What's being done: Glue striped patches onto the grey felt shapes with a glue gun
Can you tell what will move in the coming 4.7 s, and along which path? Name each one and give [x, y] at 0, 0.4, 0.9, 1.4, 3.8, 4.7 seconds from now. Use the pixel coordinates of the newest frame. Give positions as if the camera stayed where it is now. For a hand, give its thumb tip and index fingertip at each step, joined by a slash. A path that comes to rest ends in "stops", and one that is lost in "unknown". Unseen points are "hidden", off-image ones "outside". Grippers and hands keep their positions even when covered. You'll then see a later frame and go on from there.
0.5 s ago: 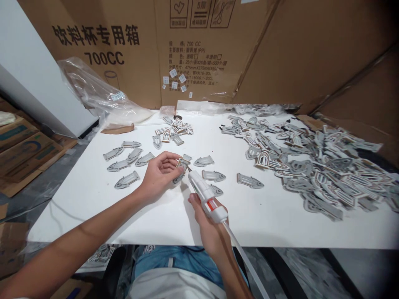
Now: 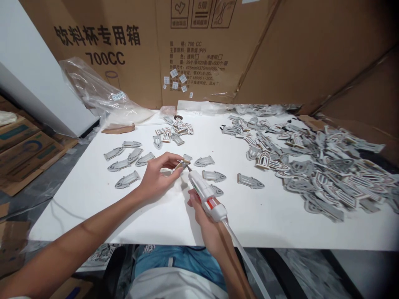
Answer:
white hot glue gun: [207, 198] [206, 197] [210, 199] [214, 198] hidden [230, 194]
grey pointed felt shape: [180, 164] [181, 161] [177, 156] stops
grey pointed felt shape: hidden hidden hidden [159, 141] [198, 187] [197, 187]
left hand: [183, 168]/[183, 160] [182, 164]/[182, 155] [177, 153]/[177, 151] [159, 146]/[156, 137] [195, 197]/[195, 198] [198, 197]/[202, 193]
right hand: [192, 193]/[191, 195] [192, 193]/[191, 191] [196, 194]/[193, 192] [200, 192]/[194, 194] unknown

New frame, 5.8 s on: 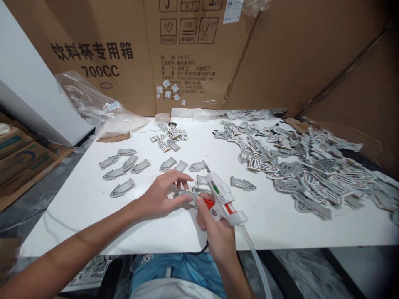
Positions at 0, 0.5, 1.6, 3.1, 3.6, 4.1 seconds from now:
white hot glue gun: [223, 199] [216, 201] [202, 202] [200, 201] [203, 202] [205, 204]
grey pointed felt shape: [186, 195] [175, 171] [175, 173] [174, 172] [174, 166] [172, 168]
left hand: [192, 198]/[193, 187] [177, 168]/[175, 169] [179, 172]/[180, 169] [173, 175]/[178, 168] [176, 165]/[177, 163] [178, 168]/[173, 164]
right hand: [199, 196]/[199, 196] [200, 195]/[192, 206] [187, 197]/[185, 212] [187, 197]/[185, 196] unknown

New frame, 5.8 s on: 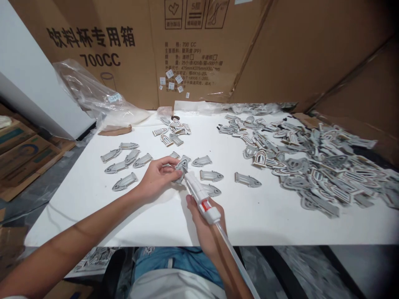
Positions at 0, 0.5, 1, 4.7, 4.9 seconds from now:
white hot glue gun: [201, 198] [202, 198] hidden [221, 194] [224, 193]
grey pointed felt shape: [181, 167] [181, 167] [181, 166] [163, 152] [163, 152]
left hand: [187, 171]/[181, 166] [188, 171]/[181, 166] [183, 169]/[180, 164] [184, 180]/[182, 177] [194, 191]/[189, 189]

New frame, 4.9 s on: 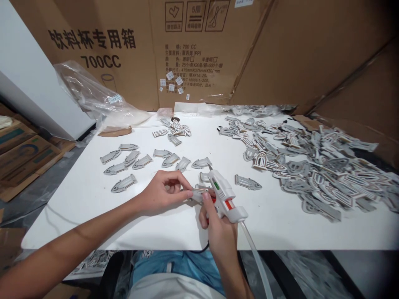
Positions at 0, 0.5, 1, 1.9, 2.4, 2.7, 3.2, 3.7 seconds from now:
white hot glue gun: [224, 196] [228, 196] [228, 197] [226, 196] [222, 198] [226, 200] [213, 201] [208, 201]
grey pointed felt shape: [196, 196] [199, 194] [198, 194] [198, 196] [188, 198] [191, 185] [184, 173] [183, 174]
left hand: [193, 194]/[188, 191] [196, 194]/[190, 195] [194, 191]/[190, 194] [194, 193]/[189, 196] [197, 201]/[197, 192] [194, 185]/[187, 187] [190, 175]/[184, 173] [189, 175]/[183, 173]
right hand: [205, 189]/[200, 194] [207, 189]/[206, 191] [206, 189]/[205, 192] [205, 189]/[204, 192] [205, 193]/[199, 193] [208, 194]/[201, 193] [198, 195]/[193, 205] [194, 195]/[191, 211]

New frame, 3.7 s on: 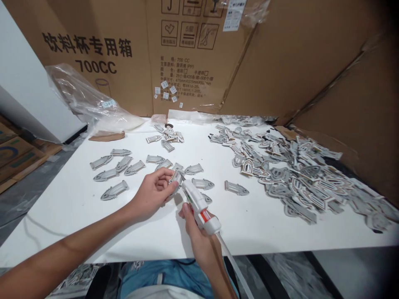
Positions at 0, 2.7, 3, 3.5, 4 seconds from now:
white hot glue gun: [199, 207] hidden [192, 207] stops
left hand: [181, 181]/[176, 179] [174, 174]/[167, 166] [173, 174]/[165, 164] [174, 177]/[166, 166] [174, 177]/[166, 167]

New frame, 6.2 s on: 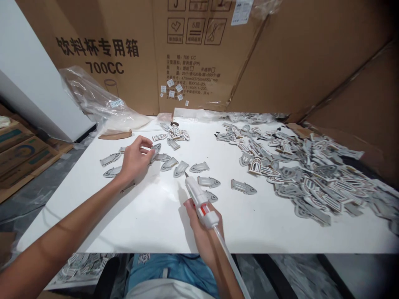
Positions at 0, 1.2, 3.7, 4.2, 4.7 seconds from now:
white hot glue gun: [201, 203] [211, 203] hidden hidden [209, 204]
striped patch with grey backing: [160, 137] [183, 179] [194, 196] [191, 197] [179, 170]
left hand: [157, 150]/[152, 145] [182, 171]/[176, 174] [189, 193]/[190, 194] [192, 198]/[192, 195] [185, 174]/[179, 172]
right hand: [190, 200]/[190, 207] [197, 198]/[192, 195] unknown

